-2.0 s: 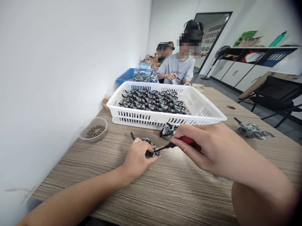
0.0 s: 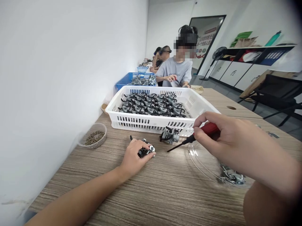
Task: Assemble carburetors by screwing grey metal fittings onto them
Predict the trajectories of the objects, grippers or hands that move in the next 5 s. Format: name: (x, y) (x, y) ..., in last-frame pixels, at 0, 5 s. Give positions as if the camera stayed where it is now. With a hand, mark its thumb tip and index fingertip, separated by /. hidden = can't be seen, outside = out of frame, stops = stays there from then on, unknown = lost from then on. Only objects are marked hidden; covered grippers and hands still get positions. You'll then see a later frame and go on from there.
grey metal carburetor with black lever: (146, 149) (153, 154)
left hand: (154, 153)/(149, 151) (144, 161)/(146, 146)

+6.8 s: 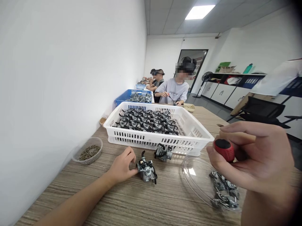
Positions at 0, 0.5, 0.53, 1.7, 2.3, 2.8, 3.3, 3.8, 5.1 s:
red-handled screwdriver: (225, 151) (221, 151) (220, 151) (194, 158) (158, 156) (157, 160) (155, 163) (154, 167) (157, 165)
left hand: (133, 168)/(134, 164) (136, 166)/(137, 167) (137, 166)/(137, 167) (136, 169)/(134, 171) (140, 172)/(138, 176) (145, 172)/(142, 178) (139, 164)/(132, 172) (145, 179)/(145, 172) (143, 171)/(147, 169)
right hand: (206, 148)/(219, 133) (202, 149)/(214, 132) (202, 149)/(214, 132) (185, 157)/(179, 150) (155, 160)/(153, 156) (154, 184)/(148, 164) (155, 184)/(148, 166) (156, 184)/(149, 167) (153, 182)/(148, 164)

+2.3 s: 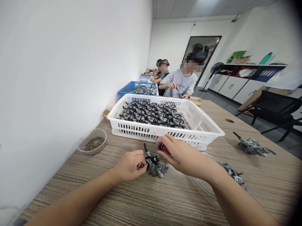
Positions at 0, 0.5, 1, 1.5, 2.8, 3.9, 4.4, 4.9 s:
red-handled screwdriver: (165, 149) (163, 153) (161, 156) (159, 160) (162, 158) (162, 155) (160, 157) (158, 163)
left hand: (144, 164)/(142, 168) (150, 164)/(147, 170) (144, 156)/(137, 164) (150, 171)/(150, 164) (148, 163)/(151, 161) (148, 161)/(148, 159) (149, 162)/(145, 160) (144, 165)/(142, 162)
right hand: (161, 153)/(159, 149) (159, 176)/(153, 157) (160, 176)/(153, 158) (161, 176)/(154, 160) (158, 174)/(153, 157) (155, 159)/(154, 156) (155, 162)/(155, 158) (154, 166)/(156, 162)

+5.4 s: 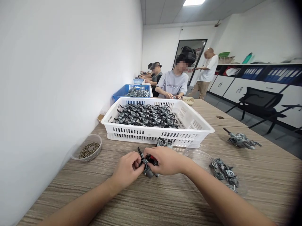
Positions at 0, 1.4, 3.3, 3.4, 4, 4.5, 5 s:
red-handled screwdriver: (153, 159) (157, 156) (279, 180) (276, 179) (269, 187) (259, 171) (258, 170)
grey metal carburetor with black lever: (148, 166) (150, 164) (293, 165) (291, 165) (297, 170) stops
left hand: (141, 164)/(138, 166) (146, 168)/(143, 162) (136, 154)/(134, 149) (136, 155)/(134, 149) (136, 155)/(135, 148) (128, 152)/(126, 145) (128, 151)/(123, 143)
right hand: (150, 165)/(148, 160) (153, 160)/(150, 158) outside outside (275, 163)/outside (256, 169)/(269, 171) (251, 165)/(266, 169)

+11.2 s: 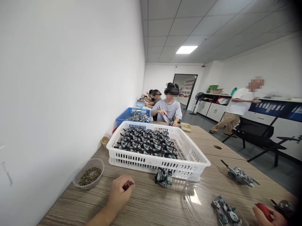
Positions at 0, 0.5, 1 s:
left hand: (132, 184)/(134, 187) (117, 142)/(117, 141) (131, 129)/(131, 121)

